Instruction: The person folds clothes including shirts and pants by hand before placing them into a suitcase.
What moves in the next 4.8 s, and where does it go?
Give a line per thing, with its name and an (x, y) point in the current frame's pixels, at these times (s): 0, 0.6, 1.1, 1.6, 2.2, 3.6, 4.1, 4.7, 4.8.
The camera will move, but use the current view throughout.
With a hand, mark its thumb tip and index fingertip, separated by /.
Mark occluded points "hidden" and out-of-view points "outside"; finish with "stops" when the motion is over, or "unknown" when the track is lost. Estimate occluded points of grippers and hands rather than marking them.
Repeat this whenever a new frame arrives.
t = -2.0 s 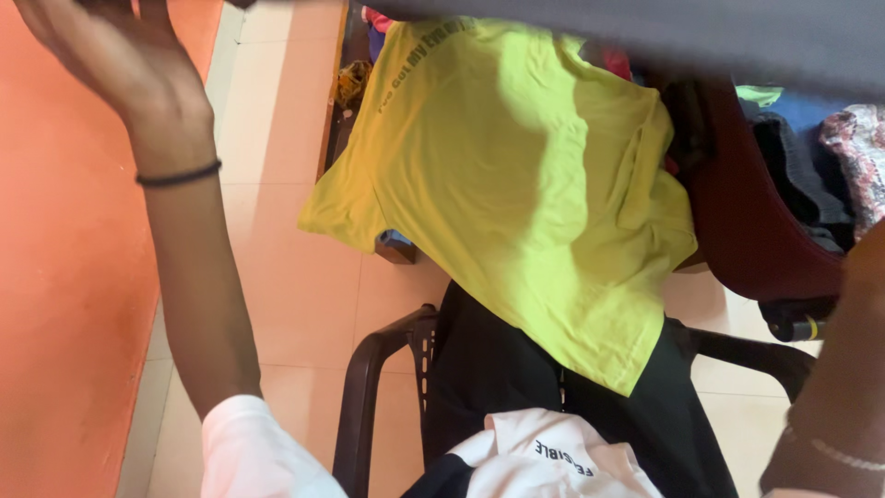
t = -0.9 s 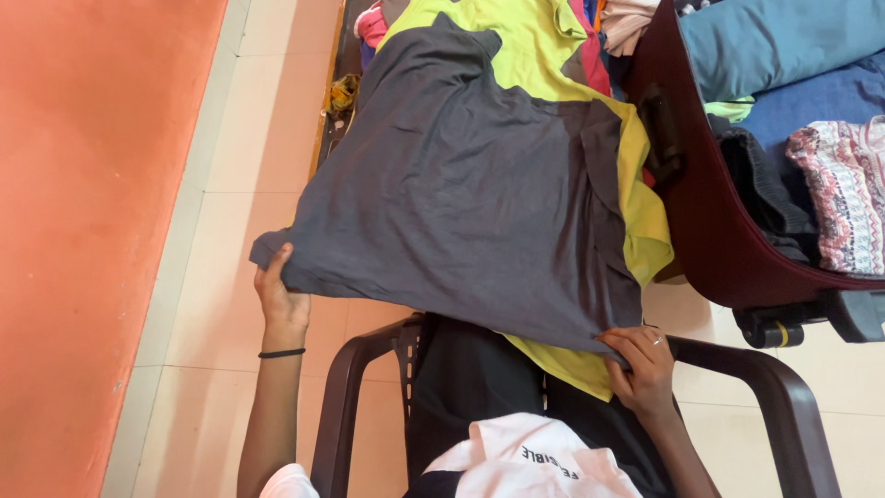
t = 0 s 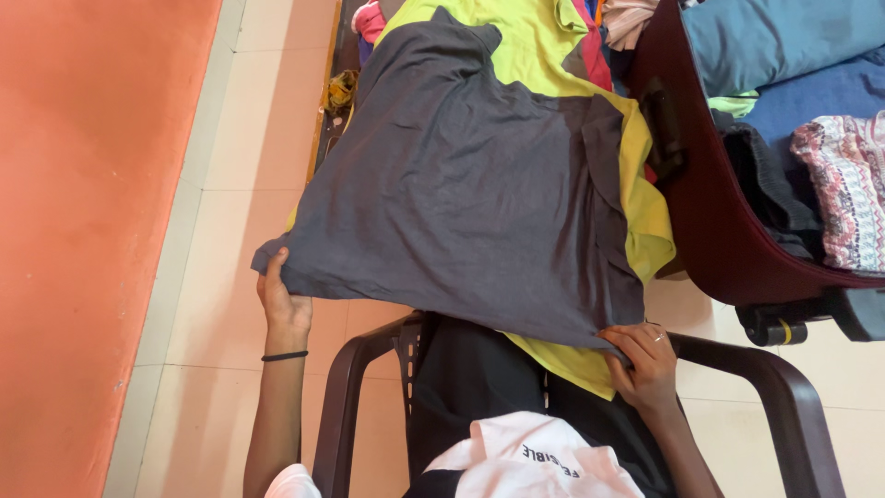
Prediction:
dark gray T-shirt: (466, 196) (468, 195) (468, 196) (468, 195) (475, 189) (513, 91) (470, 201) (491, 183) (494, 181)
left hand: (282, 250)/(285, 239) (284, 251)/(287, 240) (285, 253)/(289, 240) (287, 252)/(290, 241) (327, 257)/(339, 254) unknown
right hand: (608, 347)/(606, 335) (610, 346)/(608, 334) (611, 347)/(608, 335) (609, 346)/(607, 334) (611, 341)/(611, 323) (759, 303)/(738, 267) (616, 365)/(614, 353) (620, 341)/(621, 319) (625, 332)/(626, 314)

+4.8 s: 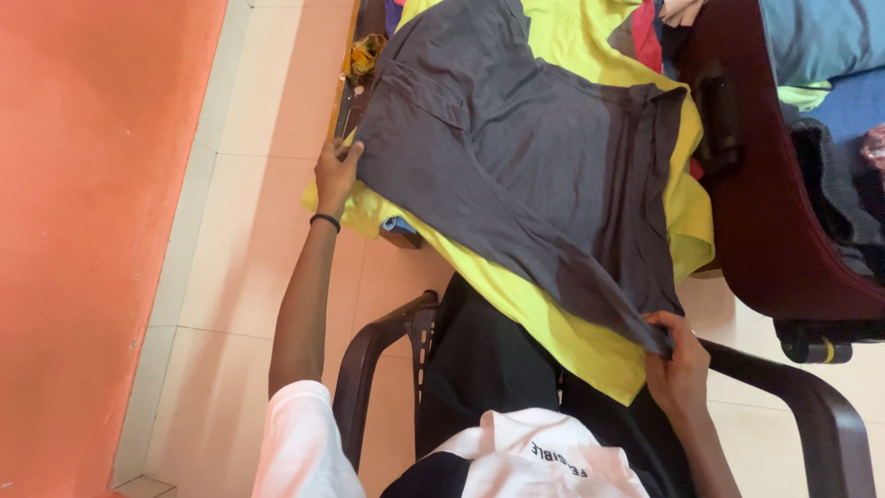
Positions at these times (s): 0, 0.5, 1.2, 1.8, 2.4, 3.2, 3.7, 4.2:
dark gray T-shirt: (523, 170) (527, 178) (533, 195) (547, 188) (518, 242) (505, 253) (507, 245) (514, 253)
left hand: (358, 144)/(342, 139) (316, 149)/(318, 152) (497, 64)/(490, 34) (452, 51)/(443, 23) (339, 189)/(355, 173) (350, 207)/(352, 197) (389, 124)/(365, 111) (399, 147)/(388, 122)
right hand: (652, 338)/(656, 320) (705, 324)/(712, 310) (656, 148)/(666, 117) (727, 228)/(736, 215) (724, 304)/(721, 309) (689, 324)/(664, 308) (618, 304)/(644, 265) (621, 302)/(655, 262)

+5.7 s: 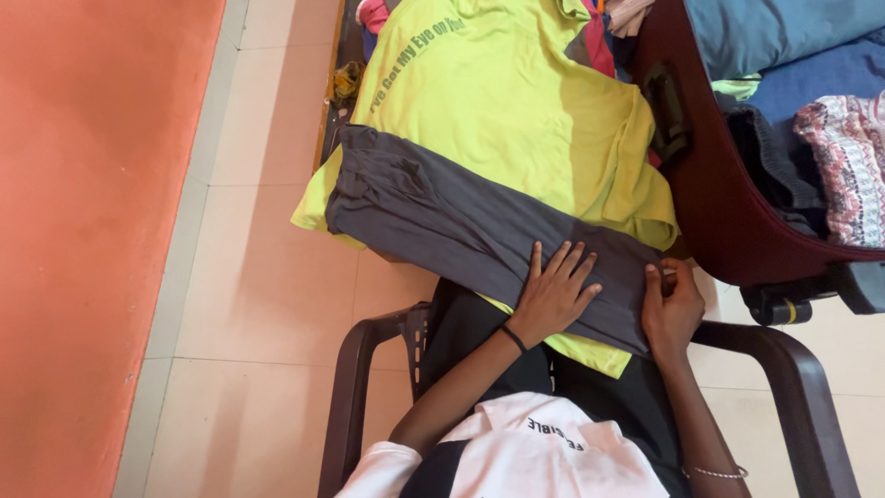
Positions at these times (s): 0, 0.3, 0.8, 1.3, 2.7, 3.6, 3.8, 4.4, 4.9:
dark gray T-shirt: (491, 235) (489, 236) (490, 235) (492, 235) (492, 226) (545, 275) (553, 270) (497, 256) (494, 248)
right hand: (651, 268)/(660, 265) (653, 265)/(663, 263) (663, 263)/(684, 253) (679, 269)/(667, 275) (607, 313)/(612, 309) (634, 312)/(623, 297) (637, 308)/(633, 288) (601, 305)/(624, 253) (594, 350)/(599, 274)

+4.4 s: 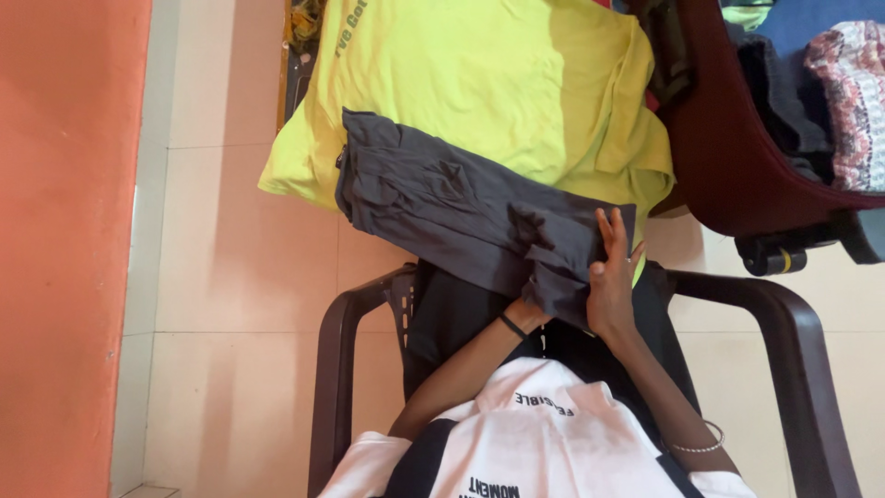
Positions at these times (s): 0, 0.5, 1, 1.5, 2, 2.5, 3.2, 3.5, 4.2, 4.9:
dark gray T-shirt: (484, 219) (480, 210) (469, 208) (530, 234) (488, 219) (485, 220) (503, 224) (486, 222) (480, 226) (492, 239)
left hand: (556, 246)/(589, 241) (528, 223)/(558, 216) (504, 208)/(529, 196) (726, 325)/(742, 278) (572, 242)/(613, 255) (557, 245)/(571, 221) (459, 159)/(480, 133) (575, 220)/(583, 196) (601, 241)/(599, 213) (497, 207)/(504, 199)
right hand: (596, 266)/(618, 209) (590, 314)/(593, 233) (568, 260)/(573, 224) (621, 270)/(621, 237) (587, 264)/(597, 224) (559, 264)/(595, 219) (546, 267)/(579, 222) (576, 264)/(592, 229) (658, 257)/(633, 231) (605, 245)/(574, 226)

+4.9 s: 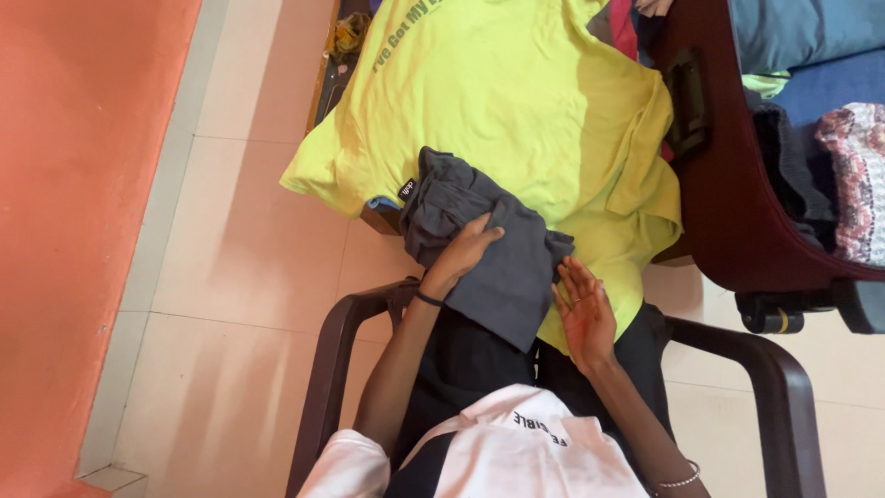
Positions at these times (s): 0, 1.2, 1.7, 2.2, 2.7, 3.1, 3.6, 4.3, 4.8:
dark gray T-shirt: (495, 260) (476, 247) (515, 287) (515, 265) (492, 262) (498, 259) (542, 281) (538, 294) (526, 289)
left hand: (504, 230)/(511, 223) (549, 294)/(544, 241) (515, 306)/(548, 274) (503, 255)/(499, 205) (533, 316)/(518, 247) (524, 299)/(511, 245) (494, 266)/(516, 272) (505, 312)/(505, 278) (523, 285)/(521, 260)
right hand: (605, 280)/(577, 257) (648, 290)/(595, 258) (639, 285)/(590, 252) (641, 289)/(590, 258) (630, 289)/(581, 260) (622, 295)/(585, 259) (594, 291)/(571, 278) (544, 311)/(541, 295) (580, 301)/(556, 286)

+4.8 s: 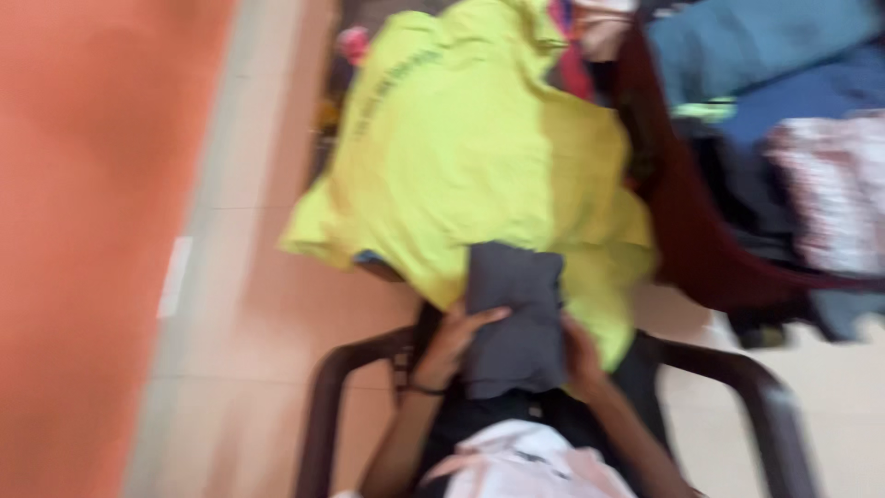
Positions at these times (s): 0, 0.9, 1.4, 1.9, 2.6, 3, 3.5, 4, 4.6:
dark gray T-shirt: (514, 315) (804, 143) (779, 171) (770, 177) (740, 173) stops
neon yellow printed T-shirt: (477, 159) (477, 159) (477, 159) (477, 159) (477, 159) (477, 159) (466, 180) (471, 164) (472, 205)
left hand: (507, 313)/(505, 289) (755, 142)/(712, 106) (764, 180)/(761, 145) (750, 142)/(714, 123) (484, 296)/(457, 258) (460, 283)/(437, 260) (398, 277)/(387, 268) (367, 212)/(373, 207) (272, 253)/(279, 235)
right hand: (569, 322)/(548, 309) (567, 298)/(528, 298) (552, 305)/(527, 298) (550, 308)/(525, 302) (554, 306)/(528, 300) (513, 346)/(521, 306) (561, 348)/(553, 325) (660, 340)/(651, 325) (618, 408)/(629, 390)

